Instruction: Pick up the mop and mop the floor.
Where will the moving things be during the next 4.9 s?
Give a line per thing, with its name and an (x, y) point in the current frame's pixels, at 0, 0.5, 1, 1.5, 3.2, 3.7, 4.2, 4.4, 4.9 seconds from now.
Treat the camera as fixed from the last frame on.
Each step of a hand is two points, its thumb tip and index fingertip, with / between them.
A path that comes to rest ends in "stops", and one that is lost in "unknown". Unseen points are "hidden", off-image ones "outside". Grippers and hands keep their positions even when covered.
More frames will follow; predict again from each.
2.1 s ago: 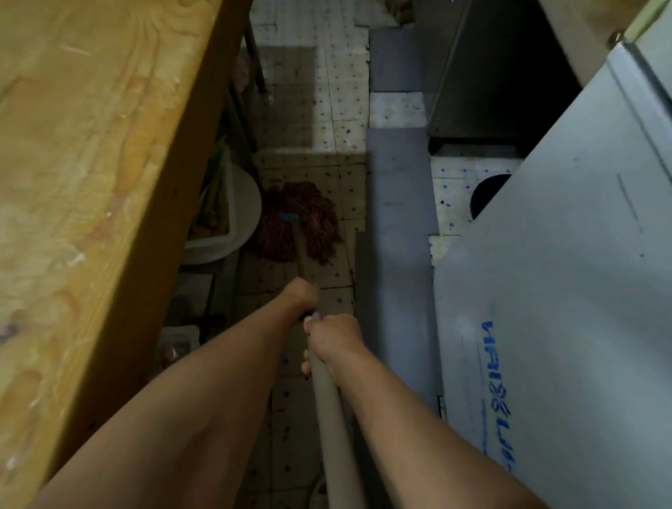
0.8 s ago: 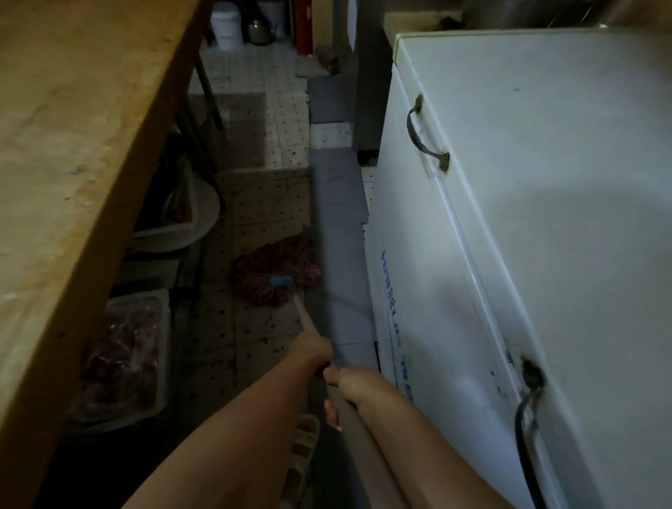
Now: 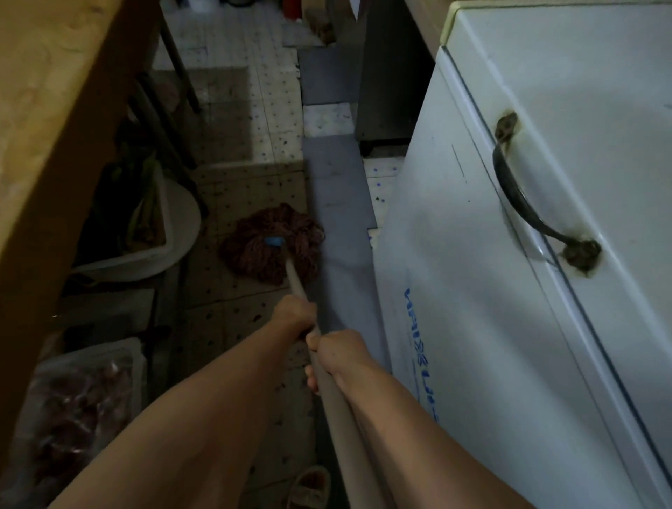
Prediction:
string mop with reddish head and long handle: (282, 250) (299, 240) (383, 388) (412, 422) (375, 329) (348, 363) (307, 240) (304, 215) (320, 167)
left hand: (310, 302)/(292, 308) (331, 298)/(318, 304) unknown
right hand: (305, 335)/(309, 347) (327, 329)/(336, 331) outside outside (399, 458)/(404, 486) (375, 502)/(374, 504) (302, 337)/(308, 349) (305, 292)/(311, 305) (325, 230)/(324, 245)

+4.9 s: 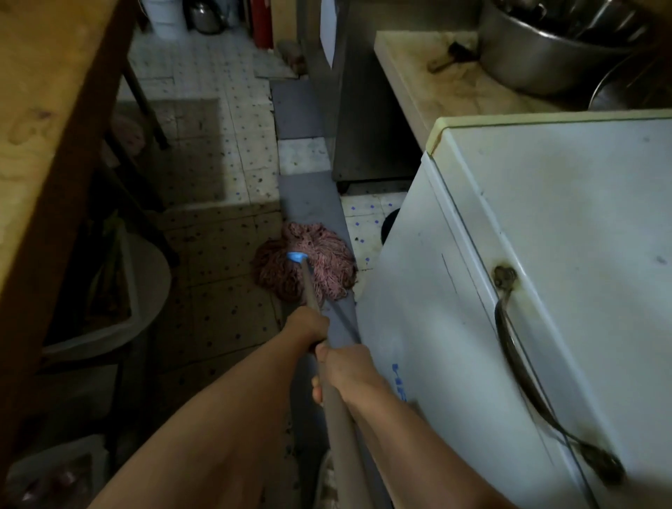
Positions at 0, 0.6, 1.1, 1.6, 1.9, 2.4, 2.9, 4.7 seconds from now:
string mop with reddish head and long handle: (303, 263) (321, 193) (303, 129) (303, 112) (310, 133) (339, 201) (340, 199) (259, 260)
left hand: (328, 317)/(315, 321) (341, 242)/(328, 247) (321, 176)/(312, 183) (318, 158)/(312, 163) (328, 186)/(321, 196) (358, 262)/(350, 266) (359, 254)/(348, 259) (299, 321)/(292, 324)
right hand: (313, 344)/(313, 363) (334, 250)/(336, 265) (314, 174)/(314, 188) (310, 155)/(312, 166) (321, 186)/(323, 195) (360, 272)/(363, 275) (353, 260)/(355, 270) (300, 359)/(301, 366)

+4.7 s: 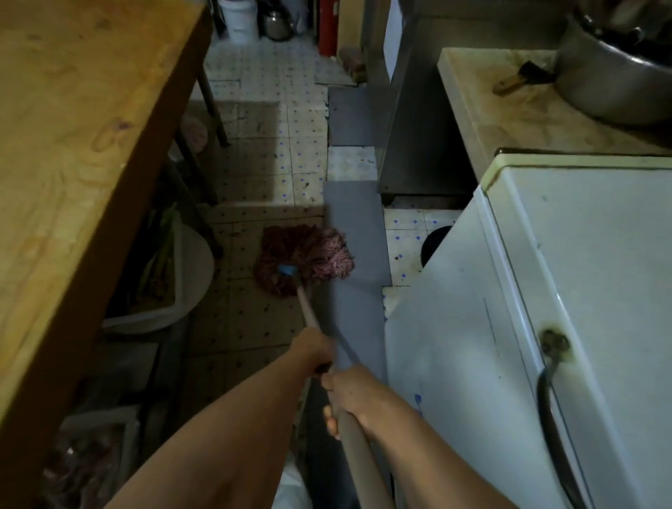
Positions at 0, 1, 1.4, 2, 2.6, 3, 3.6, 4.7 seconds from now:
string mop with reddish head and long handle: (294, 276) (252, 206) (245, 222) (229, 387) (206, 394) (203, 339) (262, 429) (265, 309)
left hand: (324, 341)/(318, 342) (269, 252)/(260, 259) unknown
right hand: (320, 383)/(320, 392) (258, 272)/(264, 276) (250, 303)/(261, 302) outside outside (216, 437)/(232, 428) outside (284, 408)/(291, 417)

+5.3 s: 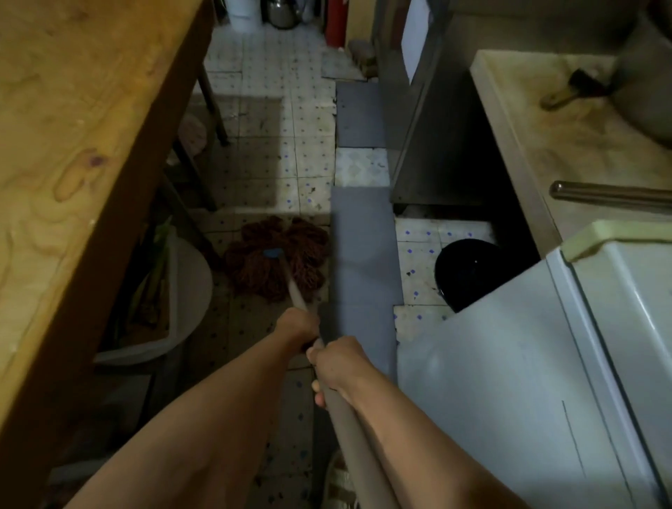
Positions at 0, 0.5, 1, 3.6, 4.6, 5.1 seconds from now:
string mop with reddish head and long handle: (281, 260) (271, 197) (253, 151) (310, 107) (282, 141) (255, 91)
right hand: (309, 347)/(321, 347) (292, 258)/(301, 261) (268, 201)/(279, 209) (323, 155)/(328, 170) (308, 203)/(311, 213) (278, 144)/(284, 154)

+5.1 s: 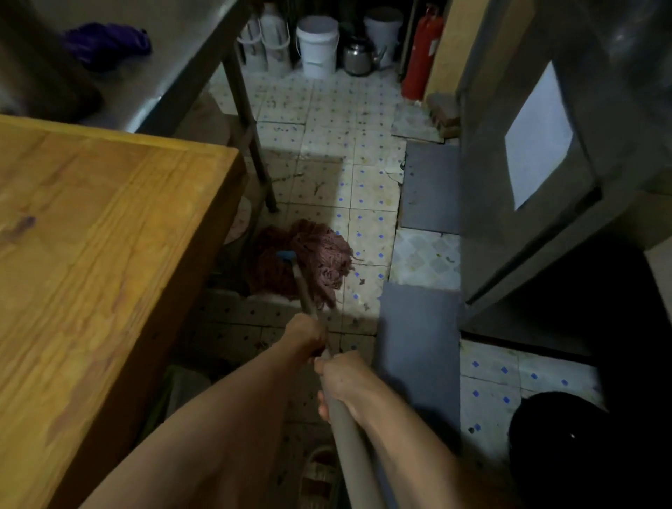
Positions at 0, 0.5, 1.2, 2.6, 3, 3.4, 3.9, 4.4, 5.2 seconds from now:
string mop with reddish head and long handle: (294, 262) (287, 204) (329, 294) (383, 171) (397, 187) (440, 268) (485, 303) (481, 236) (468, 301)
right hand: (314, 359)/(322, 363) (307, 270)/(312, 281) (364, 413)/(363, 423) (392, 238)/(392, 253) (403, 269)/(401, 282) (446, 382)/(441, 397) (497, 436)/(489, 455) (493, 330)/(481, 342) (484, 438)/(474, 458)

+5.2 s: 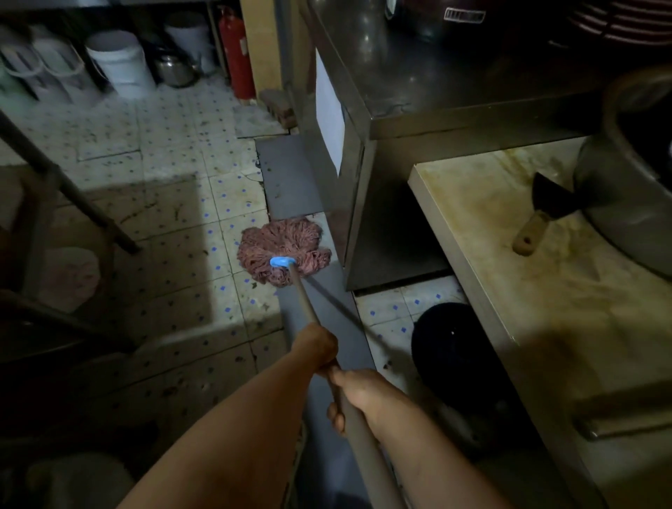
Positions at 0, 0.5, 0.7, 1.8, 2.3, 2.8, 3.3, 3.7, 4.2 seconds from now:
string mop with reddish head and long handle: (291, 268) (293, 283) (284, 259) (211, 170) (222, 122) (223, 107) (217, 97) (240, 109) (298, 150)
left hand: (329, 338)/(322, 343) (334, 356)/(330, 362) (320, 323)/(312, 328) (244, 216)/(240, 223) unknown
right hand: (325, 369)/(323, 387) (339, 386)/(337, 404) (319, 354)/(319, 366) (229, 218)/(237, 233) (249, 174)/(254, 184) (245, 141)/(253, 151) (234, 133)/(242, 145) (264, 159)/(270, 170) (328, 211)/(329, 224)

